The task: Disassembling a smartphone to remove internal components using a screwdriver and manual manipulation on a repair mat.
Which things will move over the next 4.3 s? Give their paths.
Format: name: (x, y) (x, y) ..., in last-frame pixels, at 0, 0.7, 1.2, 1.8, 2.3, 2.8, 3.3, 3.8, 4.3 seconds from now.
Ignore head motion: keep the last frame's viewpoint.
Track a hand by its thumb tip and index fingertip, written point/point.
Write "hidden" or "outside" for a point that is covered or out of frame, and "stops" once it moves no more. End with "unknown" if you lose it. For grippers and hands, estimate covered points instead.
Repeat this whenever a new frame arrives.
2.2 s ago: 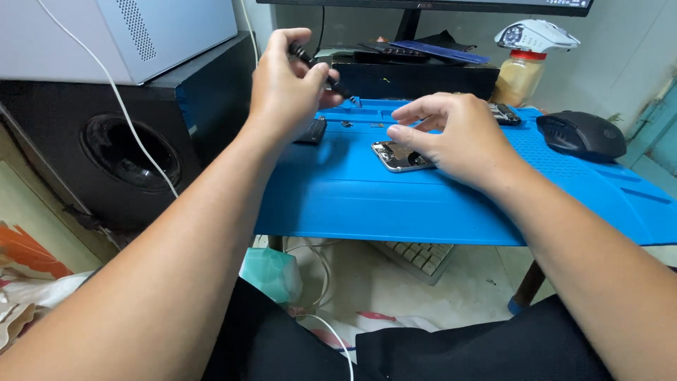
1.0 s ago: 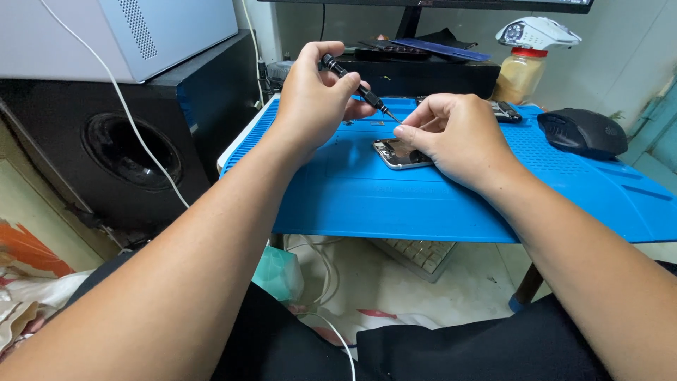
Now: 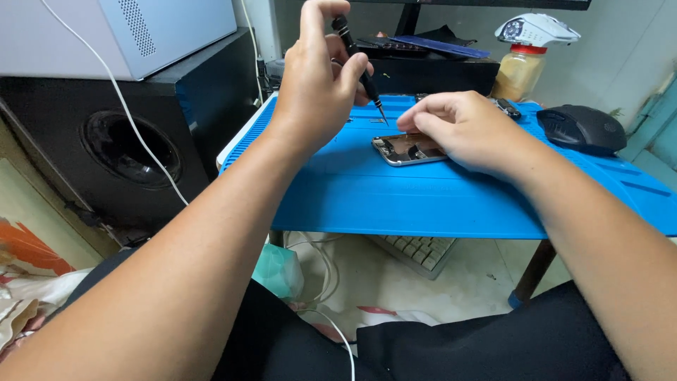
black precision screwdriver: (363, 72) (381, 90) (383, 91) (388, 91) stops
left hand: (361, 55)/(349, 14) (384, 74)/(379, 23) (386, 76)/(383, 24) (392, 79)/(394, 24) (404, 63)/(407, 24) (395, 54)/(403, 27) (393, 59)/(397, 28) (396, 62)/(401, 27) (406, 67)/(405, 31)
right hand: (414, 116)/(396, 127) (416, 140)/(394, 148) (418, 139)/(393, 146) (418, 139)/(392, 145) (422, 141)/(394, 145) (428, 135)/(413, 130) (440, 163)/(416, 167) (442, 170)/(445, 171) (422, 142)/(430, 134)

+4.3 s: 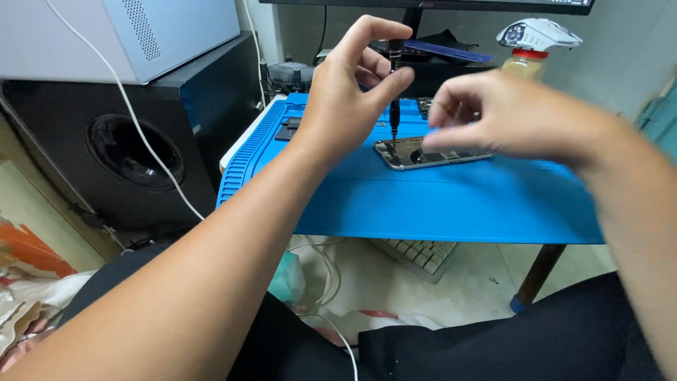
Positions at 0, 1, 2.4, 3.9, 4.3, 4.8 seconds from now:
black precision screwdriver: (395, 96) (399, 95) (377, 71) (320, 69) (275, 69) (277, 95)
opened smartphone housing: (434, 151) (433, 148) (475, 121) (421, 152) (454, 128) (430, 149)
left hand: (409, 72)/(408, 37) (407, 72)/(415, 32) (424, 83)/(404, 69) (352, 70)/(354, 76) (292, 88)/(302, 86) (301, 125)/(281, 125)
right hand: (425, 147)/(432, 138) (411, 167)/(391, 150) (437, 70)/(446, 53) (454, 139)/(429, 138) (481, 133)/(458, 99) (454, 160)/(434, 139)

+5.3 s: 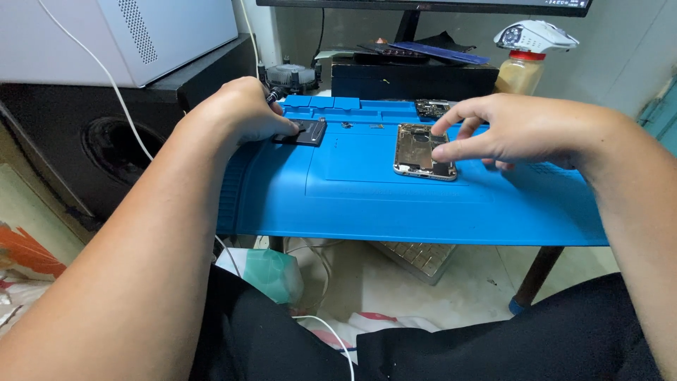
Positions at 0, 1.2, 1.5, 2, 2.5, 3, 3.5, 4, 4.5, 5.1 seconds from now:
black precision screwdriver: (270, 98) (274, 68) (282, 62) (372, 94) (403, 115) (408, 118) (412, 124) (415, 130) (411, 130) (384, 102)
opened smartphone housing: (425, 151) (423, 150) (415, 149) (412, 151) (419, 158) (422, 160) (423, 165) (421, 165) (421, 157) (411, 151)
small black phone component: (296, 126) (305, 100) (322, 91) (412, 132) (416, 158) (419, 161) (423, 162) stops
left hand: (300, 134)/(276, 118) (302, 83)/(301, 80) (317, 76)/(317, 71) (412, 115)/(412, 123) (430, 141)/(425, 143) (431, 146)/(421, 146) (435, 160)/(419, 152) (435, 160)/(420, 160) (423, 158)/(422, 158) (397, 124)/(411, 132)
right hand: (435, 154)/(431, 137) (432, 179)/(429, 130) (423, 175)/(422, 129) (442, 182)/(421, 134) (442, 181)/(422, 134) (441, 180)/(421, 136) (440, 177)/(434, 150) (437, 177)/(438, 157) (438, 179)/(444, 175) (436, 175)/(429, 171)

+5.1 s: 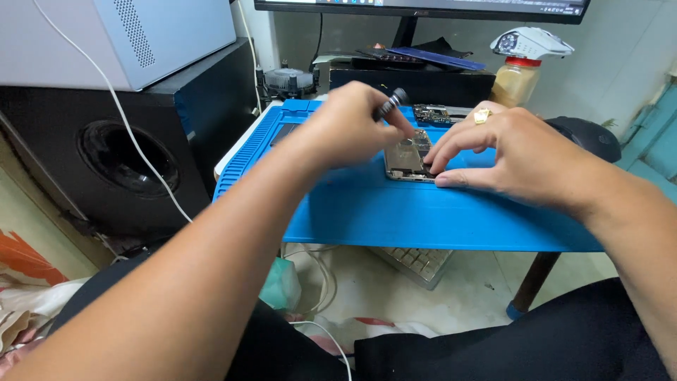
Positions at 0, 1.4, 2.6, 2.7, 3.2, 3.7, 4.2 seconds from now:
black precision screwdriver: (385, 108) (403, 140) (403, 148) (401, 148) (403, 139) (408, 140) (411, 137)
left hand: (398, 130)/(412, 138) (413, 165)/(411, 174) (421, 173)/(425, 172) (422, 173)/(419, 172) (418, 162)/(424, 166) (424, 155)/(409, 165) (420, 156)/(415, 166)

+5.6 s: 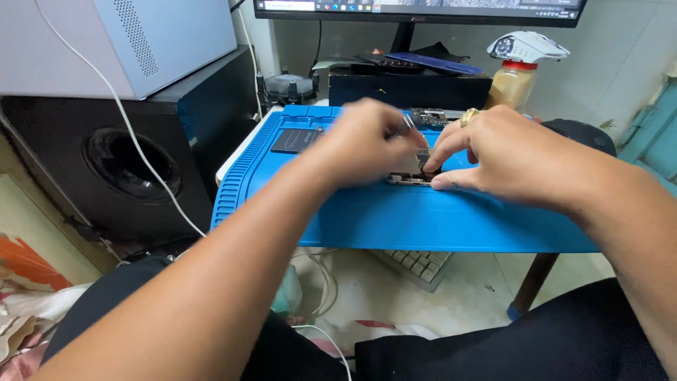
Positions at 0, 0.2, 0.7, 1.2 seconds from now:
black precision screwdriver: (400, 126) (312, 91) (301, 105) (305, 110)
left hand: (412, 141)/(426, 148) (313, 29)/(345, 56) (313, 95)/(312, 105) (317, 96)/(313, 108)
right hand: (437, 188)/(429, 177) (437, 186)/(430, 181) (434, 180)/(427, 181) (436, 174)/(426, 179)

